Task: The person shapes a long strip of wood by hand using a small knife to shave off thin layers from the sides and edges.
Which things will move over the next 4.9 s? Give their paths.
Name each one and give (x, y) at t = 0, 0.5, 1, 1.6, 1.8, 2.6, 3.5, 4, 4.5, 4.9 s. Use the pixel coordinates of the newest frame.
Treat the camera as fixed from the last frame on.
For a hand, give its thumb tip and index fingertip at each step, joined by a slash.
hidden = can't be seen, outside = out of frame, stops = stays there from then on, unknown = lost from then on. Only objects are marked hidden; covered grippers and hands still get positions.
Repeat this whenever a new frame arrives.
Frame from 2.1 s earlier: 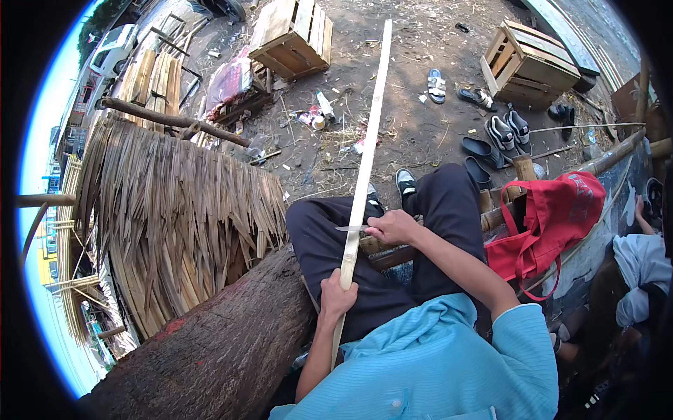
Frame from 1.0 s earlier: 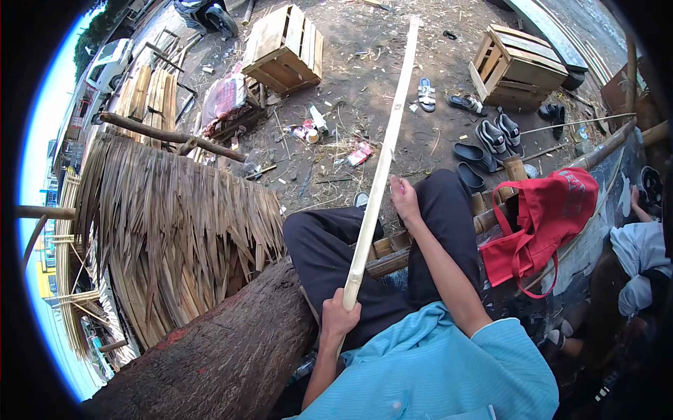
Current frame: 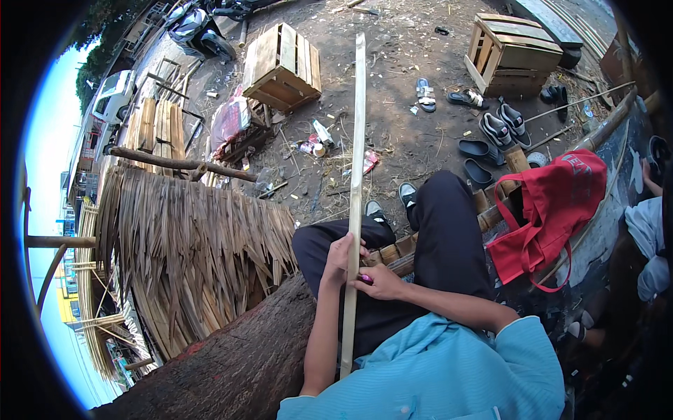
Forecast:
long pale wood strip: (355, 206) (347, 213) (357, 214) (355, 219) (358, 220) (360, 220) (360, 227) (360, 231) (361, 225) (357, 225)
small knife with pink handle: (360, 277) (358, 245) (359, 231) (358, 239) (365, 207) (364, 242) (368, 217) (362, 221) (364, 242) (364, 216)
left hand: (348, 228)/(363, 238) (346, 246)/(358, 261) (353, 242)/(363, 254) (352, 240)/(362, 256) (351, 239)/(361, 256) (353, 241)/(359, 252) stops
right hand: (354, 277)/(357, 273) (364, 246)/(378, 234) (363, 224)/(381, 214) (364, 237)/(379, 225) (366, 216)/(384, 208) (367, 233)/(383, 227) (369, 220)/(384, 213) (366, 221)/(382, 215) (367, 226)/(383, 217) (369, 217)/(382, 210)

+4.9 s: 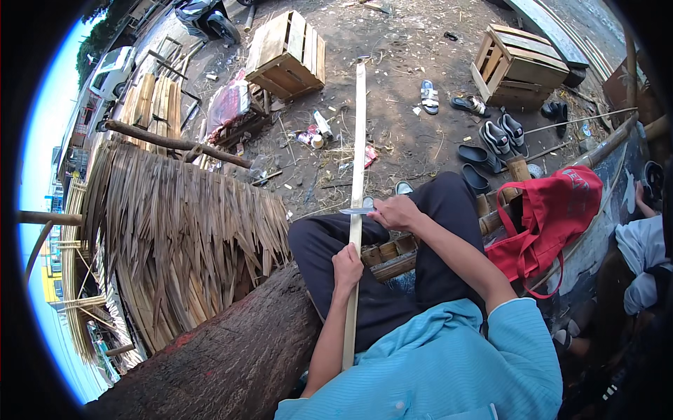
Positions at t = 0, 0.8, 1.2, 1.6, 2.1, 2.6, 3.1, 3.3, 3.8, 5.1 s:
long pale wood strip: (355, 220) (367, 209) (366, 212) (376, 216) (379, 212) (376, 226) (380, 223) (378, 215) (382, 222) hidden
small knife with pink handle: (364, 211) (393, 147) (403, 168) (375, 249) (382, 223) (377, 219) (389, 212) (383, 220) (389, 198) (389, 200)
left hand: (350, 239)/(355, 251) (357, 255)/(361, 267) (360, 249)/(366, 259) (382, 251)/(374, 254) (385, 251)/(372, 254) (386, 251)/(370, 255) (387, 250)/(373, 253) stops
right hand: (369, 213)/(381, 207) (402, 145)/(416, 152) (398, 161)/(410, 169) (382, 249)/(394, 243) (390, 215)/(404, 213) (383, 216)/(398, 210) (388, 218)/(400, 214) (389, 217)/(402, 213) (390, 208)/(405, 205) (393, 201)/(406, 198)

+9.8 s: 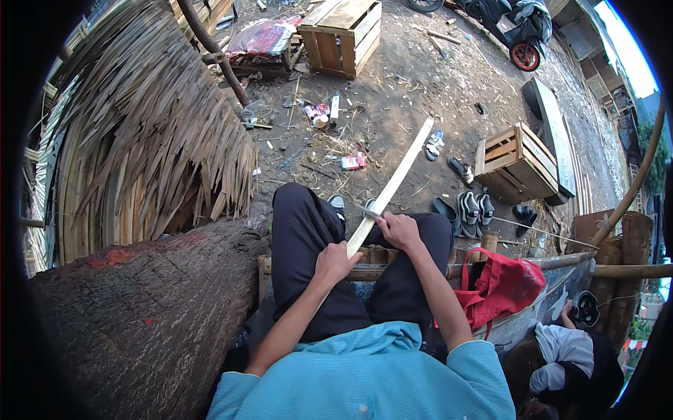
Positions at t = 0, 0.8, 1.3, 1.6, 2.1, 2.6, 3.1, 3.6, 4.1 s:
long pale wood strip: (366, 226) (367, 219) (362, 219) (381, 222) (381, 221) (390, 215) (388, 209) stops
small knife with pink handle: (374, 216) (376, 203) (372, 205) (397, 191) (407, 190) (423, 181) (435, 165) (432, 172) (429, 177)
left hand: (360, 252)/(344, 249) (350, 259)/(335, 254) (347, 259)/(330, 257) (350, 268)/(334, 264) (353, 266)/(337, 263) stops
right hand: (377, 215)/(389, 221) (388, 200)/(401, 208) (378, 207)/(392, 210) (405, 187)/(418, 194) (409, 195)/(419, 203) (427, 180)/(428, 194) (446, 165)/(445, 174) (438, 171)/(438, 178) (439, 174)/(438, 180)

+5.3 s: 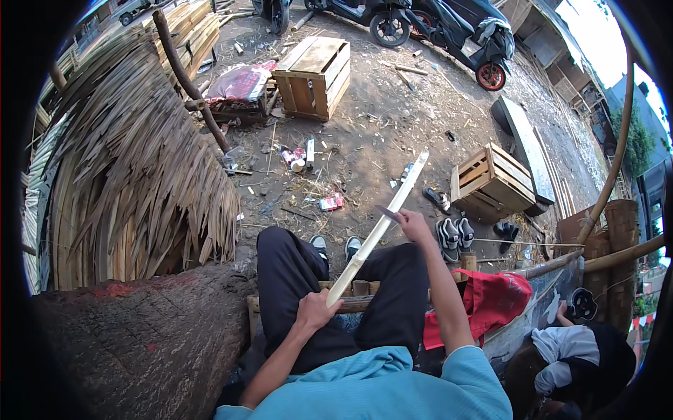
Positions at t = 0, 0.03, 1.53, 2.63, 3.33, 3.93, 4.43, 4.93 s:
long pale wood strip: (369, 245) (368, 244) (364, 259) stops
small knife with pink handle: (391, 215) (390, 215) (374, 244) (368, 259) (370, 260) (373, 256) (360, 264) (374, 248)
left hand: (342, 298)/(327, 296) (342, 298)/(326, 296) (344, 298)/(333, 294) (350, 294)/(337, 290) stops
right hand: (402, 205)/(403, 207) (401, 205)/(403, 207) (375, 246)/(381, 251) (374, 257)/(379, 265) (376, 263)/(379, 262) (375, 263)/(377, 256) (369, 263)/(372, 257) (377, 257)/(382, 253)

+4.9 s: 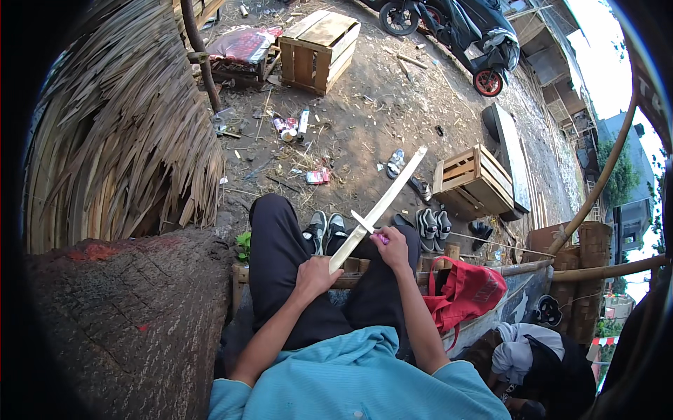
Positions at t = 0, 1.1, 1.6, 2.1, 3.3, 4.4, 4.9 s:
small knife with pink handle: (368, 227) (359, 238) (368, 228) (373, 228) (359, 234) (377, 214) (370, 225)
right hand: (370, 236)/(374, 233) (363, 239)/(369, 241) (368, 230)/(377, 232) (370, 230)/(378, 232) (365, 231)/(374, 232) (378, 218)/(384, 218) (377, 228)/(385, 228)

